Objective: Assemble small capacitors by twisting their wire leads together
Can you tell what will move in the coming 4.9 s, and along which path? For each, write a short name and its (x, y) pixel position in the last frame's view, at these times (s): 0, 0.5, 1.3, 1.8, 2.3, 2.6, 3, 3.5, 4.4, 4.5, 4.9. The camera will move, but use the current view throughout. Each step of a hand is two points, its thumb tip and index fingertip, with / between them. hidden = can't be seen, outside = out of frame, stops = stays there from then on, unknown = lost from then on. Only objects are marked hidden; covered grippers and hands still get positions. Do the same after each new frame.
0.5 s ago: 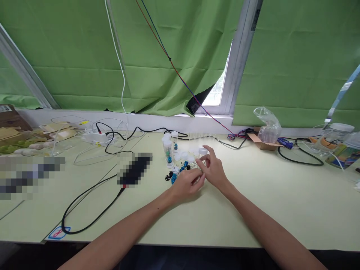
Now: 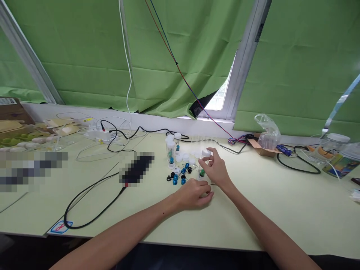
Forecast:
clear white-capped vial with green capacitor: (204, 165) (193, 147) (185, 145) stops
right hand: (200, 159)/(205, 152) (192, 146)/(194, 141) (186, 145)/(186, 137) (185, 142)/(183, 133) (191, 138)/(189, 131) (196, 139)/(192, 133) (196, 139)/(191, 136) (194, 139)/(190, 138) (192, 139)/(190, 136) (191, 145)/(189, 143) (189, 166)/(186, 167)

